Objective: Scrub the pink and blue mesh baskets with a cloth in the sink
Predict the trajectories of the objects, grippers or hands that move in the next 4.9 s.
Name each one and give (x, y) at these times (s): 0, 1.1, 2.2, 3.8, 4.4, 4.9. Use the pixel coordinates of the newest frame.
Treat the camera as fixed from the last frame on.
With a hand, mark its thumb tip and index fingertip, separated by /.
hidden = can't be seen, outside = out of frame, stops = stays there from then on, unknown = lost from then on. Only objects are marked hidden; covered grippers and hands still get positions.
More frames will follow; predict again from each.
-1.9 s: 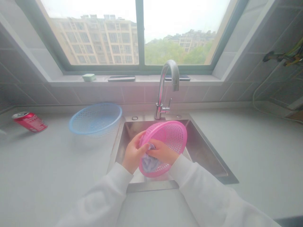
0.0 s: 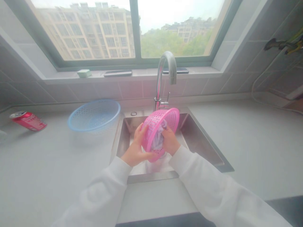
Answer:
pink mesh basket: (159, 132) (156, 136) (157, 136) (159, 143) (159, 145) (154, 138)
light purple cloth: (159, 137) (149, 157) (150, 153) hidden (151, 166) (157, 144)
left hand: (156, 153)/(148, 125) (138, 132)/(135, 123) (147, 143)/(143, 125) (149, 146)/(150, 129) (151, 147)/(152, 131) (147, 150)/(146, 125)
right hand: (157, 126)/(155, 123) (147, 153)/(148, 153) (146, 148)/(144, 144) unknown

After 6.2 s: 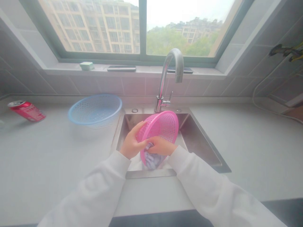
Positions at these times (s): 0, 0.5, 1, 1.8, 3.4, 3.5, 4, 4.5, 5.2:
pink mesh basket: (158, 137) (161, 138) (161, 140) (163, 137) hidden (159, 139) (158, 134) (157, 129) (166, 137)
light purple cloth: (152, 157) (154, 150) (155, 142) (153, 143) (151, 157) (150, 153) (161, 134) (147, 147) (158, 136)

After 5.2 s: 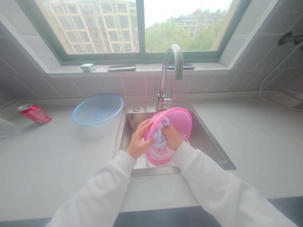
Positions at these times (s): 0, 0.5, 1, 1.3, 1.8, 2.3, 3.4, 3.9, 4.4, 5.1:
pink mesh basket: (168, 135) (163, 143) (165, 134) (159, 136) (162, 138) (162, 141) (162, 138) (159, 137) (162, 138) (162, 140)
light purple cloth: (160, 134) (153, 155) (163, 132) (156, 156) (156, 156) (156, 157) hidden (153, 155) (160, 130) (161, 136)
left hand: (153, 138)/(152, 123) (145, 135)/(145, 123) (159, 149)/(154, 123) (151, 137)/(150, 122) (153, 140)/(153, 123) (156, 149)/(162, 132) (150, 140)/(152, 124) (148, 137)/(148, 123) (151, 139)/(151, 123) (152, 143)/(155, 126)
right hand: (157, 128)/(157, 126) (151, 143)/(150, 140) (160, 123)/(157, 123) (150, 151)/(147, 148) unknown

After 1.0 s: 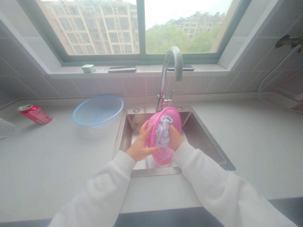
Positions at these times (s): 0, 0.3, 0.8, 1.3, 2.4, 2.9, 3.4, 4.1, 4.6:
pink mesh basket: (165, 135) (159, 137) (162, 138) (161, 142) (162, 138) stops
light purple cloth: (163, 132) (156, 157) (156, 157) (155, 158) hidden (153, 156) (159, 131) (161, 137) (153, 164)
left hand: (158, 149)/(154, 123) (151, 137)/(149, 123) (153, 141)/(152, 124) (156, 150)/(161, 133) (150, 140)/(151, 124) (148, 138)/(148, 124) (151, 140)/(151, 124) (152, 144)/(154, 127) (152, 147)/(156, 129)
right hand: (160, 124)/(156, 123) (150, 151)/(147, 149) unknown

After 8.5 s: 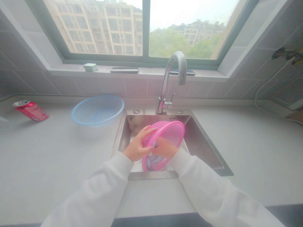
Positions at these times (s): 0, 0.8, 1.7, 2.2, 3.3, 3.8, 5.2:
pink mesh basket: (163, 143) (164, 143) (165, 142) (163, 142) (168, 137) (160, 144) (167, 136)
light purple cloth: (154, 159) (156, 154) (161, 140) hidden hidden (156, 149) (151, 149)
left hand: (155, 148)/(156, 129) (154, 148)/(156, 130) (154, 147)/(154, 128) (154, 148)/(155, 130) (153, 145)/(152, 125) (149, 145)/(150, 129) (150, 137)/(148, 122)
right hand: (151, 151)/(145, 146) (150, 146)/(148, 141) (159, 132)/(159, 128) unknown

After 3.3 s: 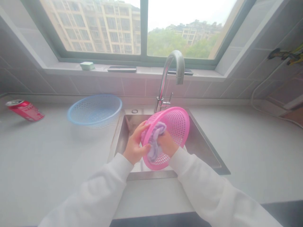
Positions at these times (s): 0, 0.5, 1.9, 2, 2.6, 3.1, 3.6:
pink mesh basket: (166, 137) (158, 144) (164, 136) (162, 133) (159, 131) (163, 131) (159, 129)
light purple cloth: hidden (154, 149) (148, 149) (149, 143) (147, 144) (151, 128) (150, 139)
left hand: (151, 145)/(149, 125) (146, 145)/(148, 128) (147, 137)/(146, 122) (146, 135)/(144, 121) (140, 130)/(140, 119) (142, 132)/(142, 120) (145, 133)/(141, 118)

